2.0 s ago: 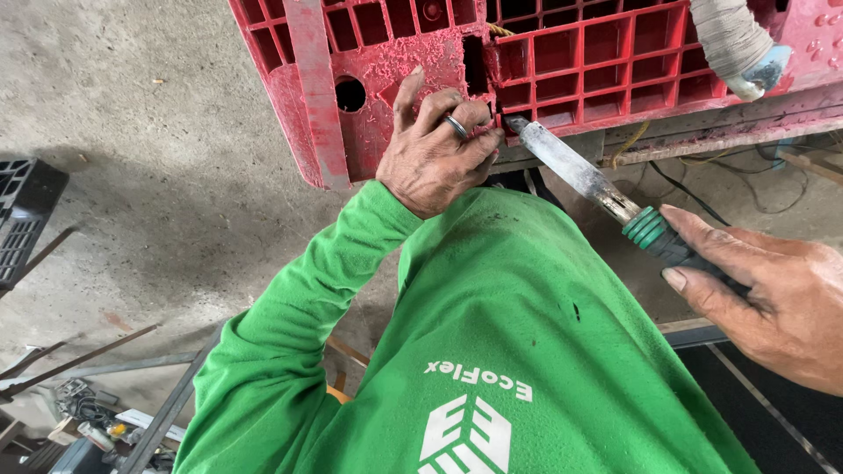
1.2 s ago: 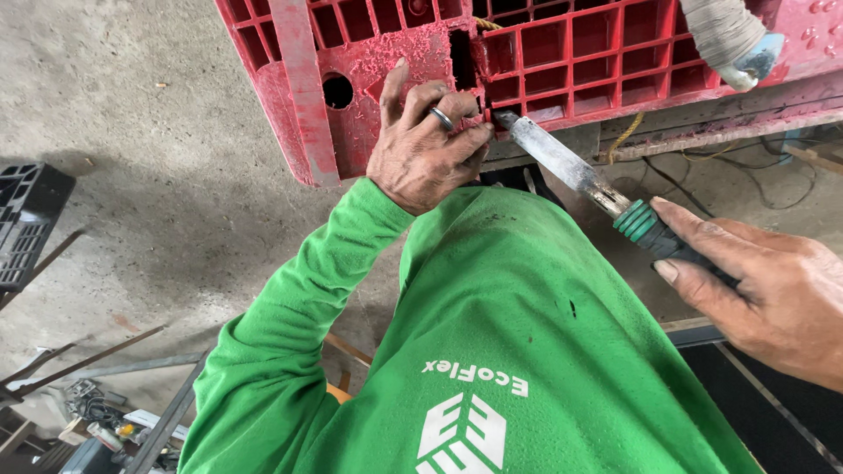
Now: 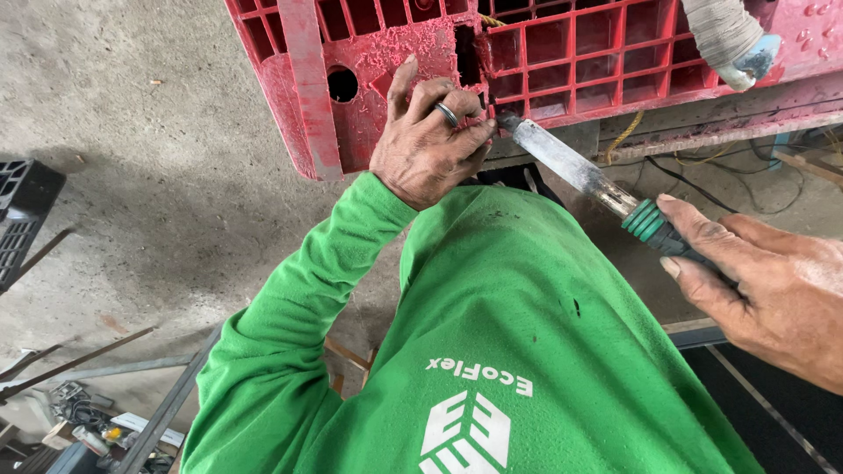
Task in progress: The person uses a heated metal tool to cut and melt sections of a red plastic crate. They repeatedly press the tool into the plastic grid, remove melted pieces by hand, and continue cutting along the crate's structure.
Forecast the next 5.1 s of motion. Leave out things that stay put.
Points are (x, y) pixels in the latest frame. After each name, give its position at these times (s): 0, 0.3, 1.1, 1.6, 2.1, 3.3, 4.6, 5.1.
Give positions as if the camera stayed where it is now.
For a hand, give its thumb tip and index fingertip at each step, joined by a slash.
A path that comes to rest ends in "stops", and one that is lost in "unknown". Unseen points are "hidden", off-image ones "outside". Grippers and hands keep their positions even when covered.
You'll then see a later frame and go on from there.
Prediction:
soldering iron with green and black handle: (614, 198) (618, 191) (631, 202) (620, 200) (618, 200) (620, 212) (620, 198) (624, 201)
left hand: (485, 153)/(493, 127) (484, 149)/(494, 125) (475, 164)/(493, 146) (473, 152)/(485, 130) (472, 148)/(480, 133) (476, 146)/(478, 130) (478, 140)/(482, 119) (480, 145)/(487, 121)
right hand: (671, 271)/(667, 200) (673, 259)/(668, 191) (689, 267)/(685, 198) (686, 267)/(674, 191) (677, 270)/(669, 195) (679, 280)/(681, 217) (679, 266)/(681, 204) (687, 268)/(683, 204)

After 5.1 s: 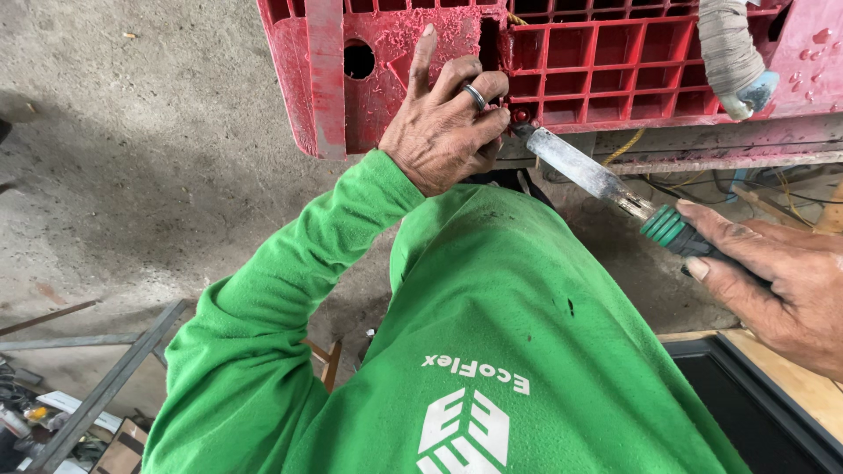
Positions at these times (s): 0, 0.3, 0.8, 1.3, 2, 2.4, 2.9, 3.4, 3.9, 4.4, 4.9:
soldering iron with green and black handle: (631, 203) (630, 203) (632, 203) (629, 204) (629, 205) (598, 186) (587, 183) (581, 175) (573, 170) (575, 174) (575, 179)
left hand: (489, 149)/(498, 125) (489, 145)/(498, 125) (489, 145)/(495, 125) (483, 146)/(490, 130) (479, 148)/(488, 128) (468, 136)/(478, 115) (470, 141)/(474, 119) (463, 138)/(466, 122) (458, 130)/(457, 117) (462, 127)/(464, 113) (457, 127)/(464, 108)
right hand: (694, 266)/(687, 206) (695, 266)/(689, 207) (695, 264)/(690, 206) (692, 259)/(686, 202) (695, 279)/(682, 208) (705, 260)/(636, 211) (689, 253)/(620, 209) (671, 246)/(611, 202) (665, 240)/(605, 198) (657, 247)/(604, 200) (670, 254)/(606, 206)

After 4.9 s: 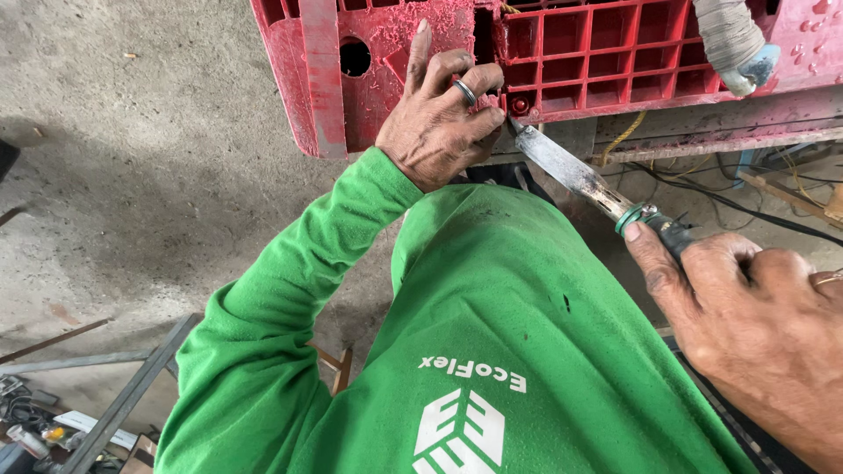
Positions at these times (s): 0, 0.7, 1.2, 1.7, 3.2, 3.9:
soldering iron with green and black handle: (609, 199) (614, 188) (607, 179) (600, 184) stops
right hand: (708, 278)/(641, 227) (729, 267)/(653, 218) (697, 257)/(636, 210) (690, 262)/(632, 213) (680, 257)/(629, 208) (675, 259)/(629, 209)

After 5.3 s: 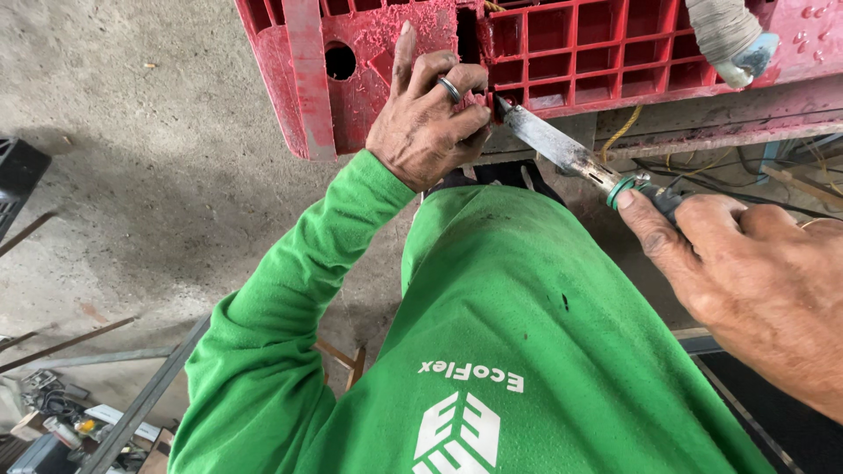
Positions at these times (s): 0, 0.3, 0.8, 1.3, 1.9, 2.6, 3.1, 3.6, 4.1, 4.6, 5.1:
soldering iron with green and black handle: (598, 174) (599, 176) (620, 178) (617, 224) (613, 230) (615, 246) (597, 255) (566, 246) (546, 216) (543, 205) (547, 199)
left hand: (480, 133)/(476, 122) (482, 125)/(477, 117) (489, 125)/(490, 108) (494, 133)/(501, 116) (484, 139)/(492, 122) (565, 111)/(563, 101) (663, 79)/(665, 53) (629, 76)/(635, 52) (629, 79)/(644, 79) (612, 62)/(655, 89) (618, 58)/(659, 66)
right hand: (705, 244)/(633, 204) (707, 252)/(636, 205) (687, 265)/(672, 198) (626, 304)/(658, 260) (622, 308)/(649, 263) (579, 314)/(611, 285) (564, 320)/(588, 296) (536, 308)/(568, 286) (514, 293)/(562, 266) (513, 280)/(561, 251) (513, 274)/(562, 240)

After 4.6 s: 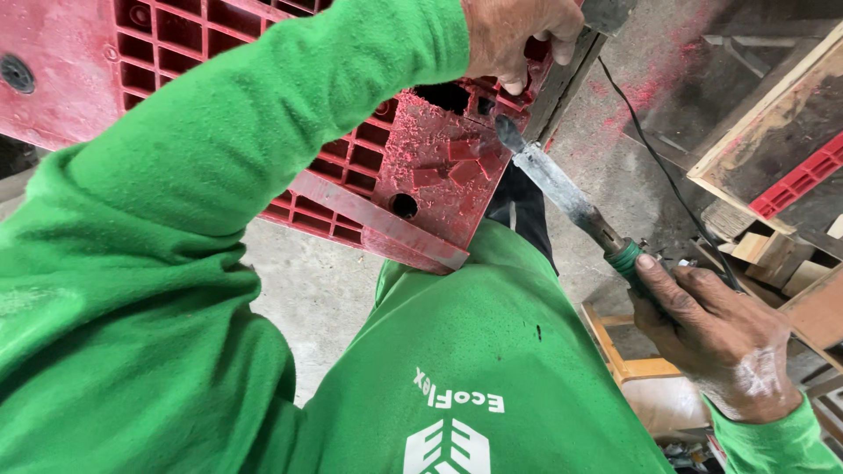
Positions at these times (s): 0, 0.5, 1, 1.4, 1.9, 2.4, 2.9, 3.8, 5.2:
soldering iron with green and black handle: (595, 226) (593, 219) (586, 214) (600, 212) (601, 214) (597, 216) (595, 215) (608, 207) (617, 195)
left hand: (519, 87)/(570, 48) (514, 96)/(544, 55) (494, 98)/(544, 58) (513, 92)/(546, 53) (513, 94)/(555, 56) (501, 101)/(548, 56) (506, 95)/(547, 57) (486, 103)/(529, 67) (479, 110)/(522, 76)
right hand: (649, 292)/(644, 252) (643, 287)/(635, 242) (634, 290)/(624, 239) (645, 287)/(636, 235) (646, 289)/(639, 231) (640, 291)/(637, 235) (638, 289)/(632, 235) (677, 279)/(660, 224) (689, 262)/(672, 197)

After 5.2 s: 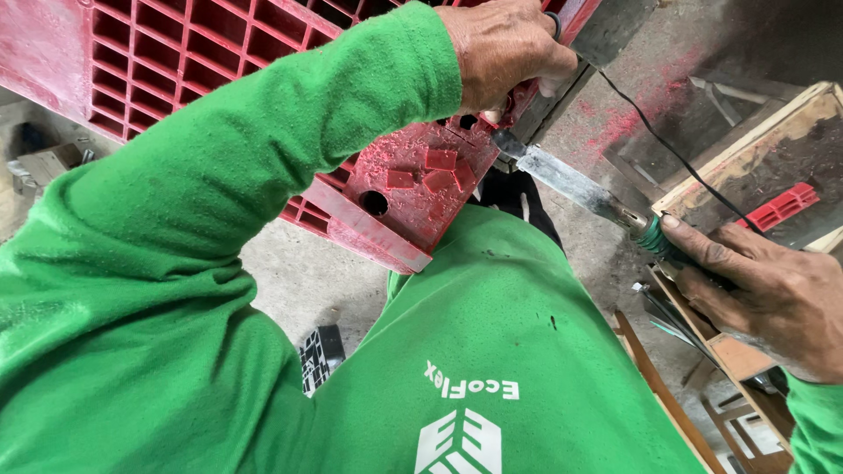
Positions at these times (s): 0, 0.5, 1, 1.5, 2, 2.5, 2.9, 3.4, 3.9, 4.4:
soldering iron with green and black handle: (619, 213) (618, 213) (617, 221) (604, 229) (600, 227) (596, 222) (592, 222) (587, 224) stops
left hand: (492, 114)/(540, 85) (501, 113)/(529, 86) (499, 110)/(545, 76) (510, 95)/(548, 71) (501, 100)/(554, 67) (507, 102)/(552, 72) (506, 106)/(552, 73) (505, 107)/(551, 73) (507, 111)/(548, 75) (529, 101)/(547, 84)
right hand: (683, 287)/(674, 222) (684, 280)/(668, 218) (669, 292)/(662, 227) (652, 298)/(648, 249) (648, 293)/(642, 246) (648, 288)/(638, 240) (636, 291)/(630, 241) (625, 292)/(626, 242) (625, 293)/(625, 242) (618, 294)/(623, 243)

